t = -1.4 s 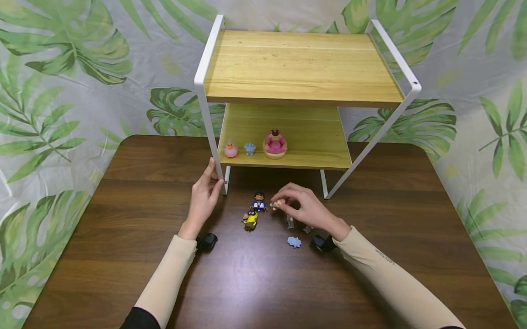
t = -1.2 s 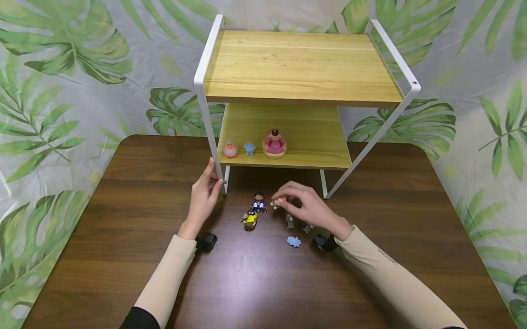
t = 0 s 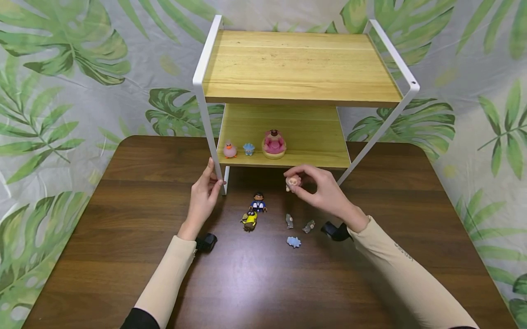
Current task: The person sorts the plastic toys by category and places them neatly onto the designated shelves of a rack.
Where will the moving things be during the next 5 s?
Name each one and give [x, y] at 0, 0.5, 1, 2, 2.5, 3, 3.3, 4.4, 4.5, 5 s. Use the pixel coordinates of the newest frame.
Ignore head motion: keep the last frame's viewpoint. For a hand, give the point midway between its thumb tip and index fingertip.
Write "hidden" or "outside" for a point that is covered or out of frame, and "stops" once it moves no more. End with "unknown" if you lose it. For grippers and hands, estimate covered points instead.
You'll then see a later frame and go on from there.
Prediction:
beige lion figurine: [293, 183] [298, 166] [300, 153] stops
right hand: [292, 182] [298, 166] [301, 153] [302, 149] [312, 150] [317, 161] [312, 173] [296, 208] [295, 211] [291, 219]

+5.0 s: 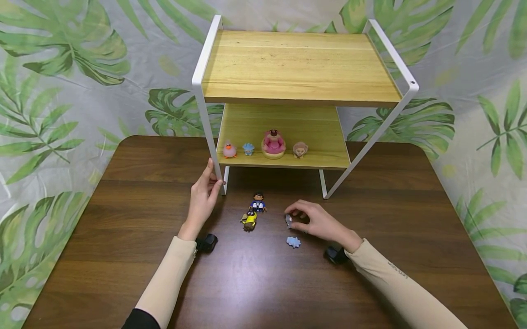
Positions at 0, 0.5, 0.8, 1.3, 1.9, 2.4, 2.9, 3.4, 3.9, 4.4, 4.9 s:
small gray animal figurine: [288, 221] [289, 221] [288, 221] [289, 218] [292, 210] [294, 204] [299, 198] [310, 186] [317, 173] [321, 163] [322, 158]
right hand: [291, 219] [290, 221] [289, 221] [291, 216] [293, 210] [295, 205] [299, 200] [310, 187] [318, 174] [323, 161] [322, 155]

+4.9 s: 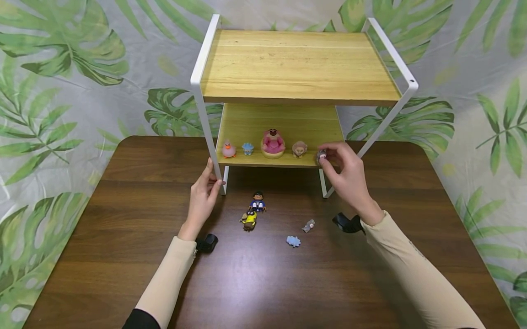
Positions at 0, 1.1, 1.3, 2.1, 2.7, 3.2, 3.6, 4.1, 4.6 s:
right hand: [322, 154] [322, 147] [321, 148] [326, 148] [322, 161] [298, 182] [280, 193] [270, 201] [264, 204]

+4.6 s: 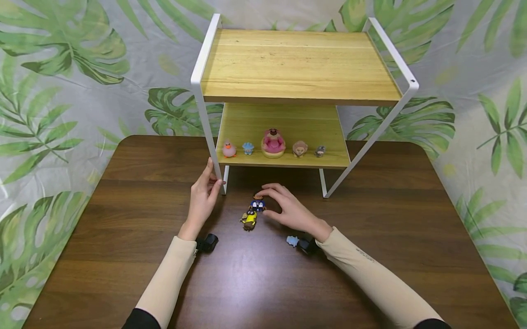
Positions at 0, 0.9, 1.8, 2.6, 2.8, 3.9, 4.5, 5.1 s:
toy person in blue jacket: [258, 204] [258, 203] [259, 203] [259, 199] [258, 195] [260, 171] [258, 151] [251, 130]
right hand: [264, 204] [259, 203] [262, 200] [262, 195] [262, 192] [264, 170] [262, 150] [255, 129]

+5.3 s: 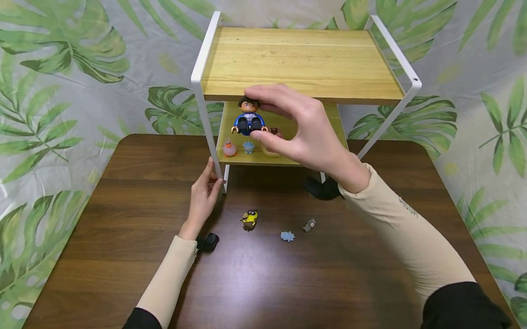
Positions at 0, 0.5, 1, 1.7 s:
toy person in blue jacket: [249, 118] [239, 88] [227, 74] [225, 72]
right hand: [252, 117] [244, 85] [232, 69] [229, 65]

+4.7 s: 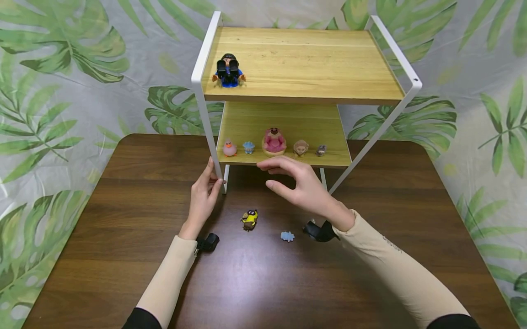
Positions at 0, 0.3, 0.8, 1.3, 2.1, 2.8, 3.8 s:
right hand: [266, 175] [265, 184] [261, 200] [259, 212] [255, 218] stops

